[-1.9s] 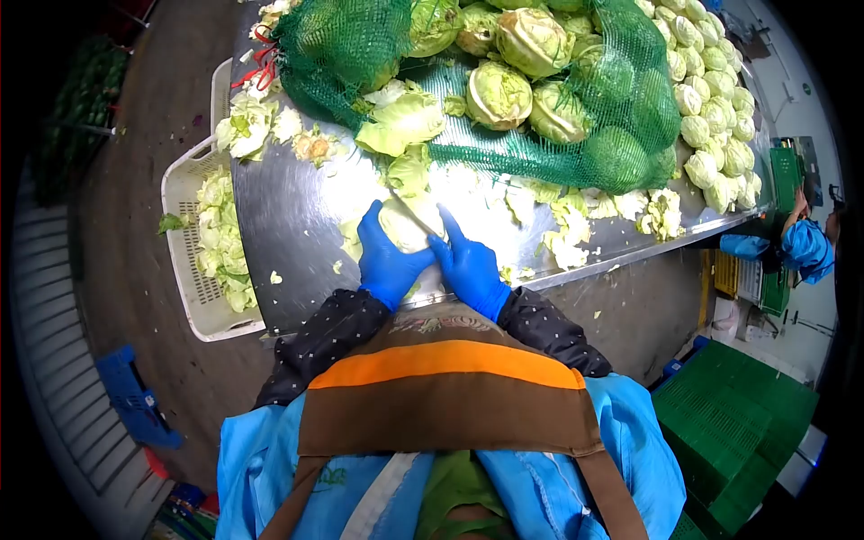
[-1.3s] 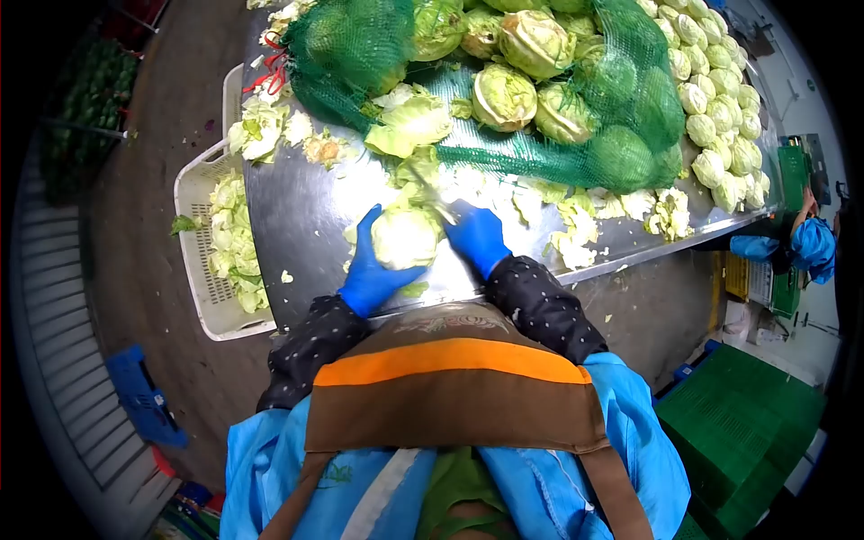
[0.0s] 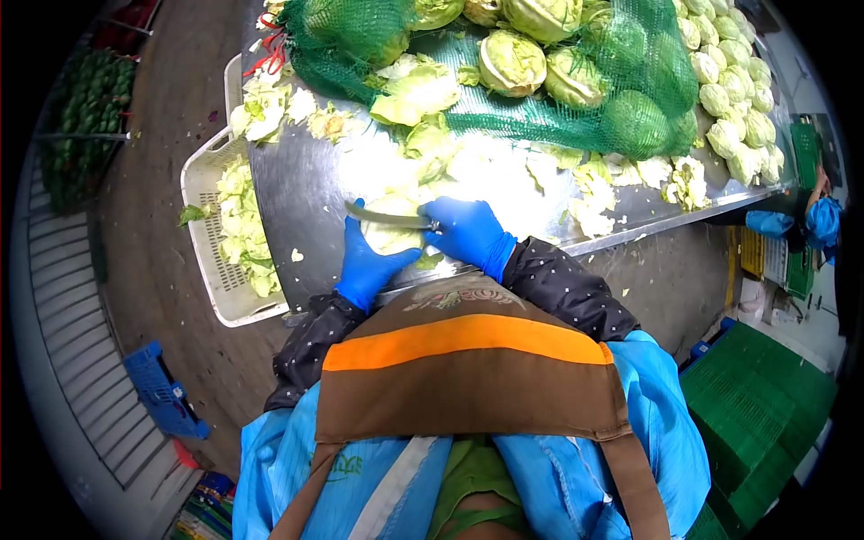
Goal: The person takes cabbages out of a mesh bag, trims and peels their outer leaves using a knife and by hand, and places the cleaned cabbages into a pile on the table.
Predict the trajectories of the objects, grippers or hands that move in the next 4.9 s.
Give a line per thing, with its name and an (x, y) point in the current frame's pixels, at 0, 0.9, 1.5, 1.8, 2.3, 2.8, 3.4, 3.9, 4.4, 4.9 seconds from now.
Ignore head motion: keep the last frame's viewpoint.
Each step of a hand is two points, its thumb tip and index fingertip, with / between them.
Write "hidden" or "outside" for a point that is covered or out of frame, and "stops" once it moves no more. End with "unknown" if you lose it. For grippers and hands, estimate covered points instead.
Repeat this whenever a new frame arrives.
curved knife with wooden handle: (402, 220) (458, 181) (482, 165) (453, 126) (504, 146) (485, 164) (471, 214) (482, 162) (506, 166) (461, 168)
pale green cabbage: (391, 227) (398, 229) (374, 205) (394, 227) (401, 195) (437, 216) (465, 194) (463, 202) (432, 217) (428, 215)
left hand: (420, 251)/(371, 204) (421, 264)/(368, 195) (327, 213)/(369, 191) (341, 217)/(393, 203) (401, 214)/(427, 187) (454, 244)/(421, 182) (485, 229)/(436, 165) (481, 232)/(434, 157) (445, 234)/(412, 195) (443, 239)/(412, 181)
right hand: (426, 226)/(423, 210) (438, 207)/(452, 161) (453, 207)/(474, 143) (434, 178)/(432, 166) (479, 209)/(467, 146) (459, 188)/(451, 176) (486, 231)/(493, 187) (483, 191)/(492, 161) (506, 181)/(514, 165) (454, 214)/(458, 190)

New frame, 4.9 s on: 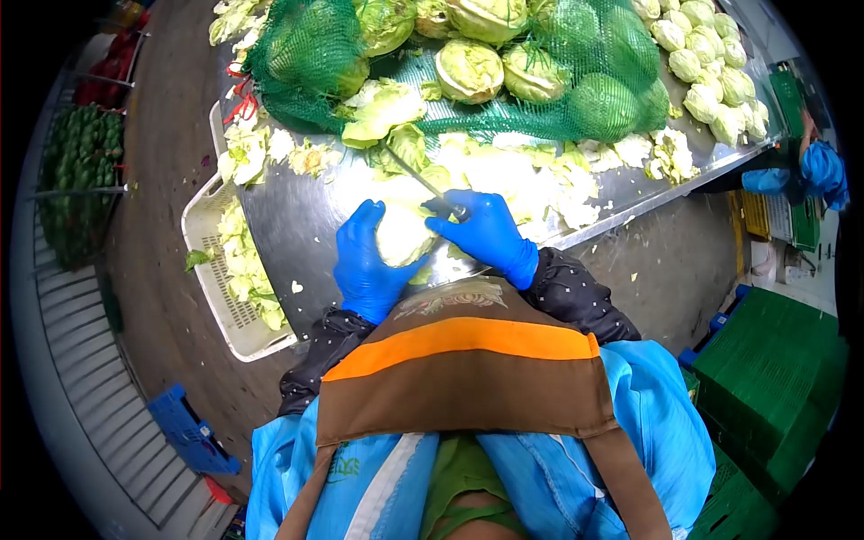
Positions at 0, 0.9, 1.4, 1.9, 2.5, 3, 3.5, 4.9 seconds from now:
curved knife with wooden handle: (427, 184) (409, 196) (488, 163) (461, 207) (486, 163) (476, 186) (452, 273) (711, 128)
pale green cabbage: (402, 234) (391, 237) (390, 230) (413, 208) (442, 189) (416, 217) (425, 252) (720, 106)
bunch of loose cabbage leaves: hidden hidden hidden (501, 178) (501, 178) (501, 178) (501, 178) (536, 172)
left hand: (421, 254)/(381, 205) (416, 257)/(363, 215) (367, 222)/(405, 208) (348, 201)/(411, 196) (413, 231)/(423, 215) (452, 265)/(398, 173) (445, 285)/(419, 229) (526, 239)/(508, 163)
right hand: (426, 229)/(427, 205) (421, 231)/(427, 195) (460, 207)/(452, 170) (424, 221)/(435, 173) (482, 174)/(444, 173) (465, 197)/(448, 197) (487, 266)/(482, 259) (738, 114)/(715, 97)

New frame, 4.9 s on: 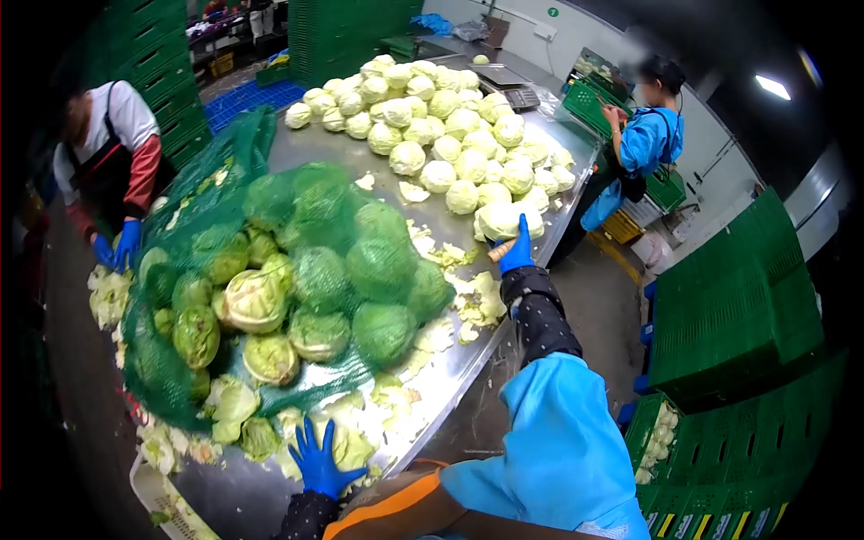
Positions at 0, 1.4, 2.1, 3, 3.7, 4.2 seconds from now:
curved knife with wooden handle: (502, 250) (412, 381) (379, 417) (297, 491) (294, 464) (287, 463)
leafy green cabbage: hidden (173, 389) (208, 441) (270, 504) (269, 500) (284, 501)
bunch of loose cabbage leaves: (337, 437) (170, 505) hidden hidden hidden hidden
left hand: (369, 473)/(328, 424) (214, 463)/(187, 446) (201, 417)/(185, 385) (298, 507)/(257, 499) (297, 503)/(252, 494) (300, 503)/(261, 483)
right hand: (521, 215)/(494, 215) (397, 410)/(392, 395) (377, 443)/(371, 434) (327, 500)/(314, 490) (314, 475)/(312, 466) (297, 501)/(293, 468)

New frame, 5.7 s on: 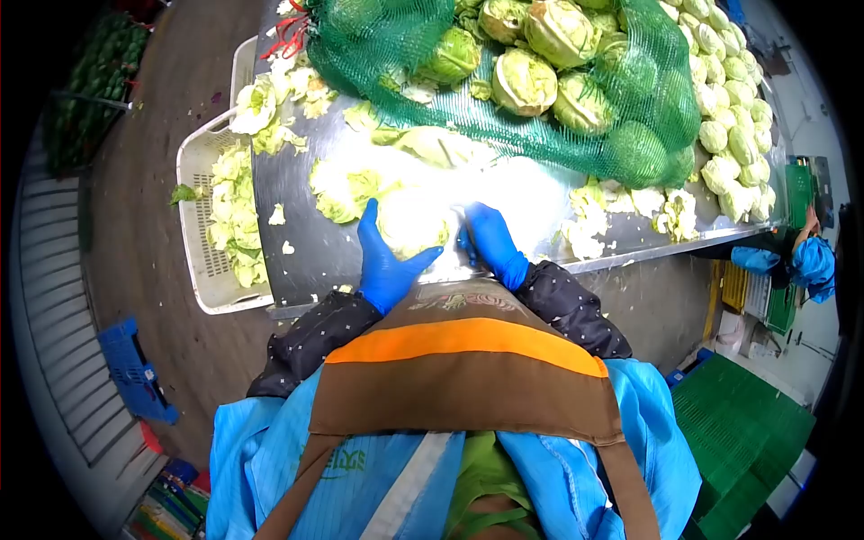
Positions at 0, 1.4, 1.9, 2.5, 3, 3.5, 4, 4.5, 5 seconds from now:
curved knife with wooden handle: (463, 223) (445, 191) (487, 150) (455, 160) (431, 168) (456, 195) (456, 197) (461, 201) (458, 207)
leafy green cabbage: (413, 221) (412, 213) (428, 197) (430, 194) (392, 221) (420, 212) (412, 220) (421, 228) (413, 234)
left hand: (437, 251)/(374, 199) (419, 239)/(398, 231) (373, 224)/(356, 182) (443, 235)/(391, 169) (410, 265)/(361, 194) (411, 222)/(403, 233) (392, 227)/(385, 196) (409, 207)/(397, 191) (376, 194)/(366, 173)
right hand: (458, 205)/(450, 205) (438, 226)/(448, 180) (460, 189)/(459, 174) (461, 203)/(461, 180) (434, 186)/(442, 167) (432, 238)/(443, 177) (434, 244)/(438, 185) (438, 252)/(441, 193) (438, 262)/(438, 203)

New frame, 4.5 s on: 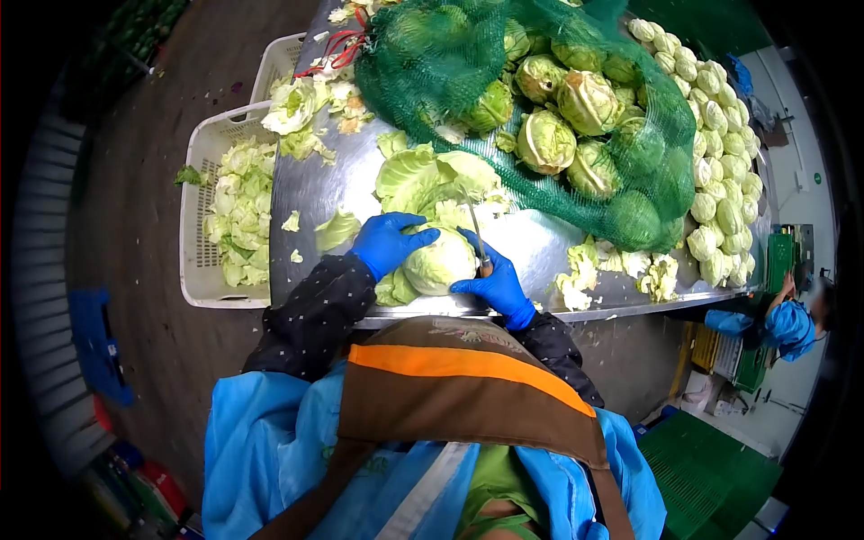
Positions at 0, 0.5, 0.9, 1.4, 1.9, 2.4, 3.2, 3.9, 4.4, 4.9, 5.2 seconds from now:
curved knife with wooden handle: (479, 243) (476, 248) (485, 235) (496, 258) (496, 254) (502, 251) (515, 223) (519, 232) (506, 255) (494, 230) (479, 222)
leafy green cabbage: (439, 262) (430, 265) (447, 254) (487, 252) (490, 253) (490, 248) (466, 264) (475, 255) (473, 250) (465, 254) (449, 256)
left hand: (432, 240)/(421, 223) (398, 221)/(393, 200) (459, 283)/(450, 222) (496, 283)/(469, 208) (500, 282)/(477, 209) (499, 281)/(476, 208) (472, 300)/(449, 226) (386, 244)/(377, 230) (483, 281)/(458, 207) (481, 286)/(455, 209) (444, 294)/(429, 212)
right hand: (452, 286)/(461, 232) (450, 295)/(457, 241) (454, 268)/(459, 228) (513, 281)/(526, 247) (507, 273)/(519, 252) (507, 275)/(525, 239) (503, 225)/(518, 216) (488, 278)/(496, 228) (504, 272)/(523, 238) (493, 257)/(509, 228) (480, 246)/(488, 239)

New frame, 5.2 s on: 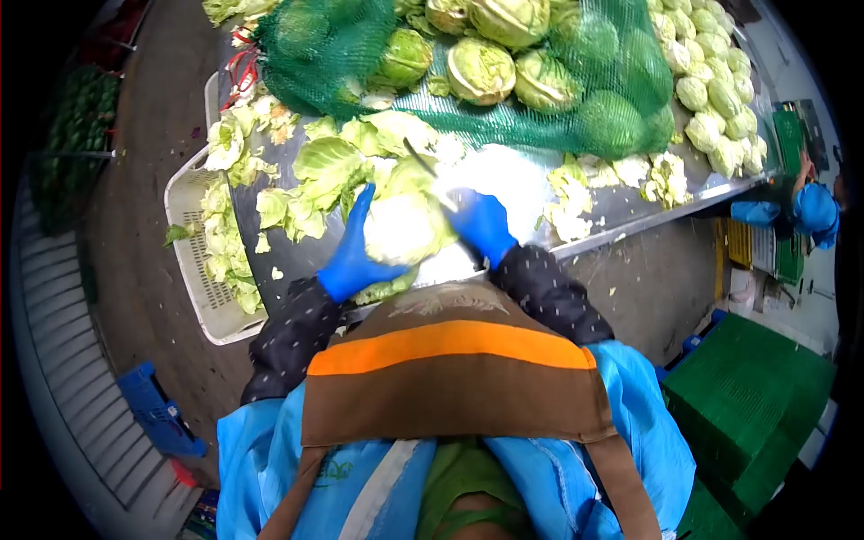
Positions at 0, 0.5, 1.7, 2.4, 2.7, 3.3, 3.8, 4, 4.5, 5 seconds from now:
curved knife with wooden handle: (432, 180) (454, 162) (386, 203) (436, 186) (473, 152) (373, 205) (469, 133) (490, 162) (444, 189) (431, 210)
leafy green cabbage: (401, 228) (386, 239) (374, 238) (369, 248) (347, 238) (349, 247) (344, 233) (351, 232) (387, 229) (420, 204)
left hand: (408, 269)/(367, 191) (405, 268)/(353, 210) (401, 259)/(353, 212) (387, 285)/(333, 225) (364, 272)/(304, 225) (382, 276)/(308, 214) (312, 246)/(331, 219) (292, 225)/(359, 207) (403, 285)/(336, 190) (438, 234)/(388, 173)
right hand: (440, 204)/(449, 193) (435, 210)/(455, 171) (414, 222)/(419, 213) (416, 213)/(418, 201) (452, 177)/(471, 146) (405, 233)/(397, 195) (467, 171)/(476, 143) (445, 197)/(458, 128) (425, 197)/(423, 222) (449, 229)/(460, 185)

